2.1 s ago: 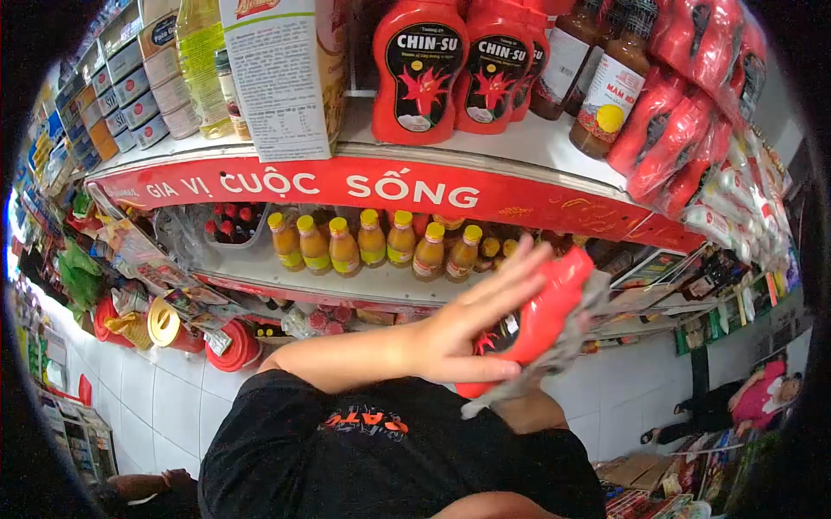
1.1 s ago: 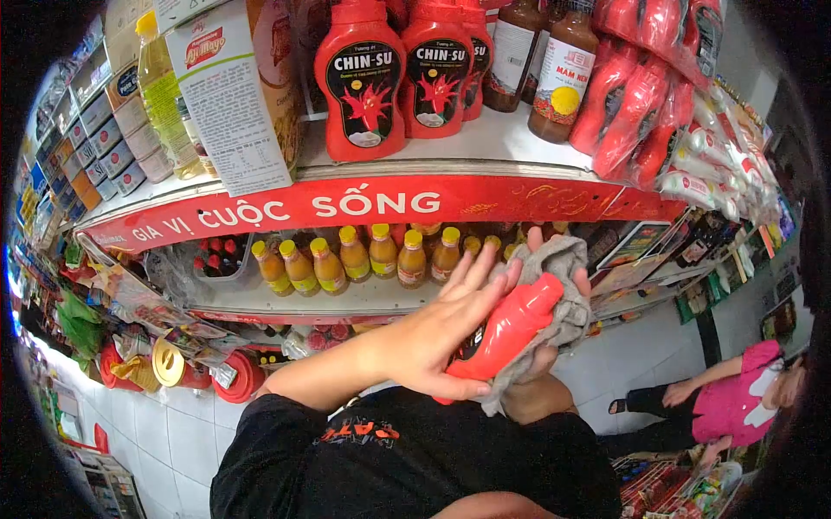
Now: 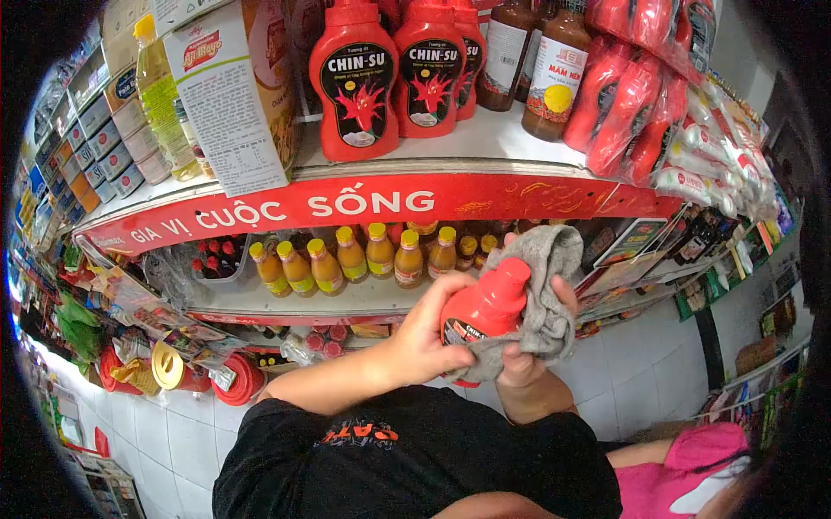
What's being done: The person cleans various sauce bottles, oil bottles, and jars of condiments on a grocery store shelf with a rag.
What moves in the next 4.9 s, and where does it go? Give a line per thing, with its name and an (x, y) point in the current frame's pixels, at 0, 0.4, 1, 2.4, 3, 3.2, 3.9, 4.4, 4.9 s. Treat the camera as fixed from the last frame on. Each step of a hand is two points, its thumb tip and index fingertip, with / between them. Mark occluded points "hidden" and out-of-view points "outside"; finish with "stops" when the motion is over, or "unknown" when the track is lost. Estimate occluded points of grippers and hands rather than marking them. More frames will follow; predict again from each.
gray cleaning rag: (548, 292) (463, 272) (484, 321) (540, 310) (458, 322) (568, 275) (479, 114) (449, 135) (581, 108)
red Chin-Su chili sauce bottle: (483, 315) (468, 333) (427, 317) (489, 350) (498, 316) (618, 193) (484, 72) (445, 75) (442, 88)
left hand: (475, 357)/(476, 283) (438, 361)/(447, 266) (458, 377)/(396, 271) (488, 384)/(505, 313) (484, 364)/(459, 243) (447, 233)/(413, 158) (409, 184)/(379, 134) (403, 182)/(392, 145) (401, 188)/(389, 144)
right hand: (493, 368)/(554, 280) (444, 307)/(421, 270) (484, 347)/(463, 294) (550, 322)/(529, 286) (473, 373)/(513, 266) (543, 243)/(624, 168) (469, 120)/(522, 57) (445, 161)/(481, 62) (548, 99)/(609, 67)

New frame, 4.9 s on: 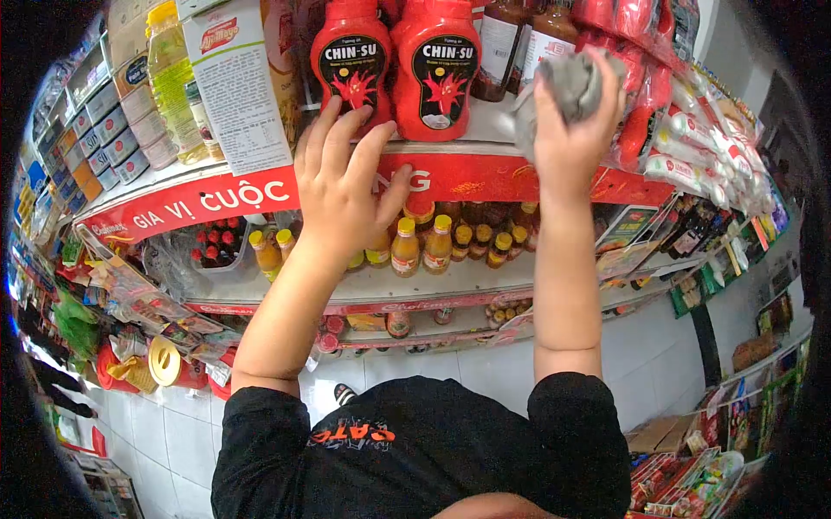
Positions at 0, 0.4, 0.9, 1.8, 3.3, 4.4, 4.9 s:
gray cleaning rag: (565, 91) (537, 31) (531, 34) (503, 347) outside (302, 480) (331, 468)
brown sauce bottle with black cap: (549, 42) (523, 92) (514, 95) (441, 322) outside (328, 505) (374, 457)
left hand: (399, 166)/(389, 124) (395, 169)/(387, 134) (395, 185)/(375, 149) (440, 404)/(412, 295) outside outside/(333, 477) (400, 486)/(344, 431)
right hand: (535, 84)/(590, 53) (527, 46)/(564, 11) (523, 42)/(557, 6) (445, 364)/(488, 280) outside (310, 482)/(288, 468) (377, 452)/(298, 437)

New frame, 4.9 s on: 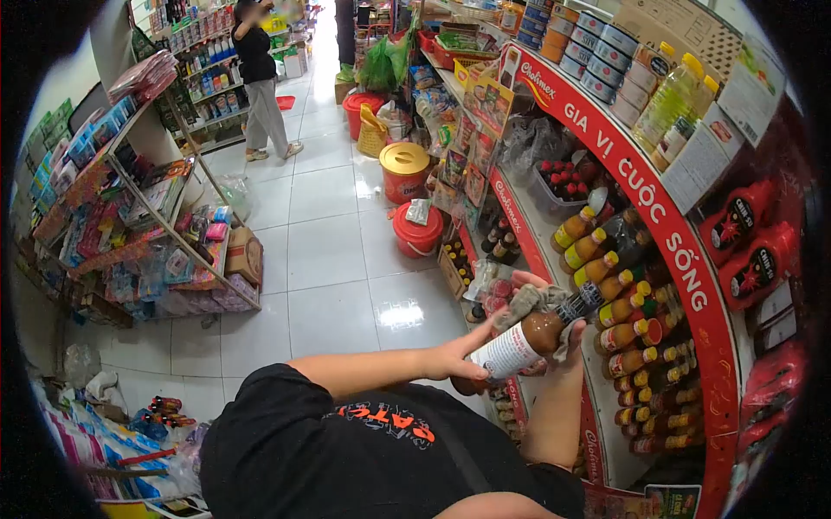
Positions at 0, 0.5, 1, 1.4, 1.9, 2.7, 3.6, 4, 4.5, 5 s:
gray cleaning rag: (522, 306) (504, 327) (497, 313) (526, 309) (484, 326) (511, 330) (477, 334) (487, 343) (492, 349) (485, 342)
brown sauce bottle with black cap: (522, 344) (521, 342) (539, 359) (546, 344) (507, 353) (637, 355) (778, 315) stops
left hand: (489, 374)/(506, 321) (485, 392)/(512, 344) (498, 355)/(510, 322) (519, 352)/(543, 321) (500, 293)/(518, 316) (500, 363)/(524, 336) (469, 368)/(489, 350) (477, 379)/(497, 362) (479, 382)/(499, 364) (477, 374)/(497, 355)
right hand: (589, 327)/(523, 278) (570, 325)/(533, 277) (567, 348)/(582, 331) (567, 328)/(584, 317) (514, 375)/(526, 373) (730, 350)/(726, 339) unknown

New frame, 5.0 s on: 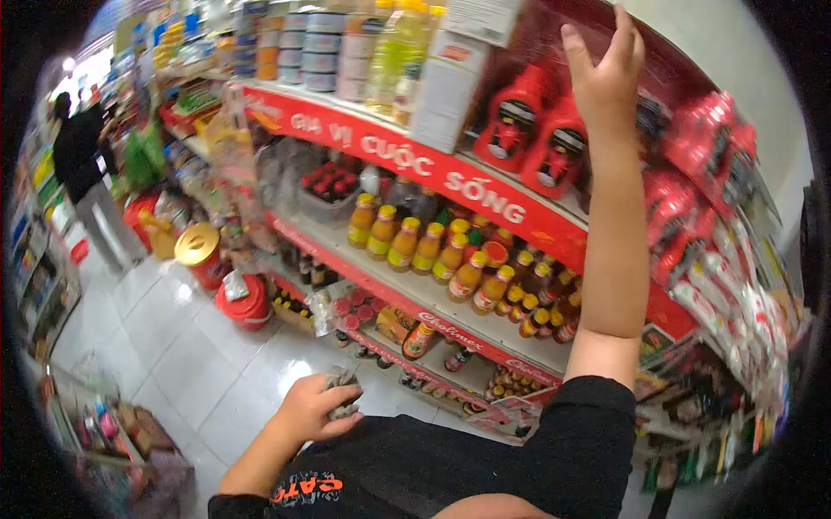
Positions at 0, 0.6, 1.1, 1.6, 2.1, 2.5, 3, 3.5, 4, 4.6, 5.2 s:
gray cleaning rag: (341, 389) (286, 403) (299, 416) (313, 428) (372, 353) (418, 291) (375, 353) (351, 310) (384, 293) (369, 304) (285, 340)
white and pink jelly powder box: (483, 18) outside (310, 319) (321, 342) (347, 367) (267, 352) (324, 340) (331, 331) (354, 340) (329, 330) (262, 334)
left hand: (359, 417)/(359, 393) (313, 422)/(299, 397) (284, 385)/(284, 328) (275, 389)/(313, 355) (320, 424)/(325, 376) (246, 387)/(263, 354) (284, 370)/(273, 327) (320, 356)/(285, 326) (359, 355)/(321, 321) (300, 346)/(294, 320) (236, 346)/(234, 335)
right hand: (574, 37)/(625, 9) outside (352, 391)/(335, 279) (345, 381)/(321, 345) (366, 363)/(358, 351) (436, 300)/(435, 283) (363, 350)/(361, 319) (335, 353)/(318, 328) (363, 338)/(348, 314) (369, 314)/(364, 296) (280, 333)/(285, 318)

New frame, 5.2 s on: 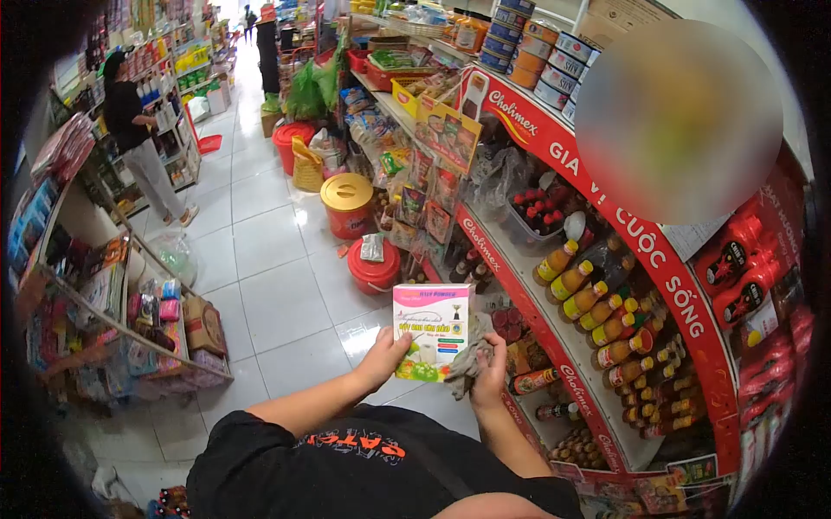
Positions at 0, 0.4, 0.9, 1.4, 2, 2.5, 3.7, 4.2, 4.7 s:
gray cleaning rag: (473, 357) (465, 375) (517, 402) (576, 424) (591, 341) (589, 300) (605, 330) (562, 311) (561, 326)
white and pink jelly powder box: (432, 332) (429, 355) (495, 383) (554, 400) (521, 326) (528, 283) (563, 311) (518, 294) (514, 322)
left hand: (407, 337)/(403, 322) (419, 340)/(414, 319) (495, 371)/(502, 370) (555, 383)/(559, 382) (511, 293)/(526, 307) (512, 251)/(532, 278) (547, 271)/(549, 268) (506, 287)/(503, 259) (497, 293)/(516, 298)
right hand: (472, 349)/(483, 336) (462, 360)/(473, 356) (521, 391)/(524, 377) (597, 407)/(600, 394) (596, 336)/(615, 335) (562, 296)/(586, 293) (605, 330)/(615, 321) (564, 304)/(552, 295) (574, 324)/(551, 308)

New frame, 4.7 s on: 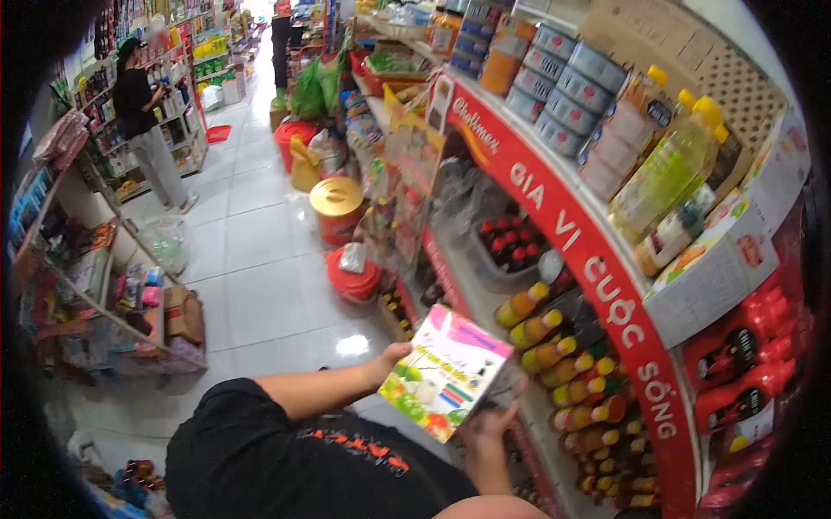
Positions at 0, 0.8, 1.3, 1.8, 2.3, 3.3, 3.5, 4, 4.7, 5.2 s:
gray cleaning rag: (504, 387) (398, 317) (336, 268) (337, 257) (347, 266) (311, 264) (302, 256) (297, 248) (375, 319) (345, 345)
white and pink jelly powder box: (445, 374) (400, 323) (554, 244) (787, 162) (782, 154) (744, 93) (744, 93) hidden hidden hidden
small spice jar with green lid: (673, 235) (673, 235) (673, 235) (673, 235) (673, 235) (660, 235) (658, 235) (628, 230) (347, 292) (327, 339)
left hand: (409, 346)/(447, 349) (375, 299)/(398, 285) (341, 251)/(343, 248) (336, 244)/(338, 236) (346, 251)/(346, 242) (307, 248)/(308, 241) (298, 241)/(300, 236) (296, 248)/(303, 233) (351, 309)/(361, 292) (331, 346)/(337, 340)
right hand: (519, 387)/(498, 362) (401, 323)/(455, 300) (469, 262)/(604, 281) unknown

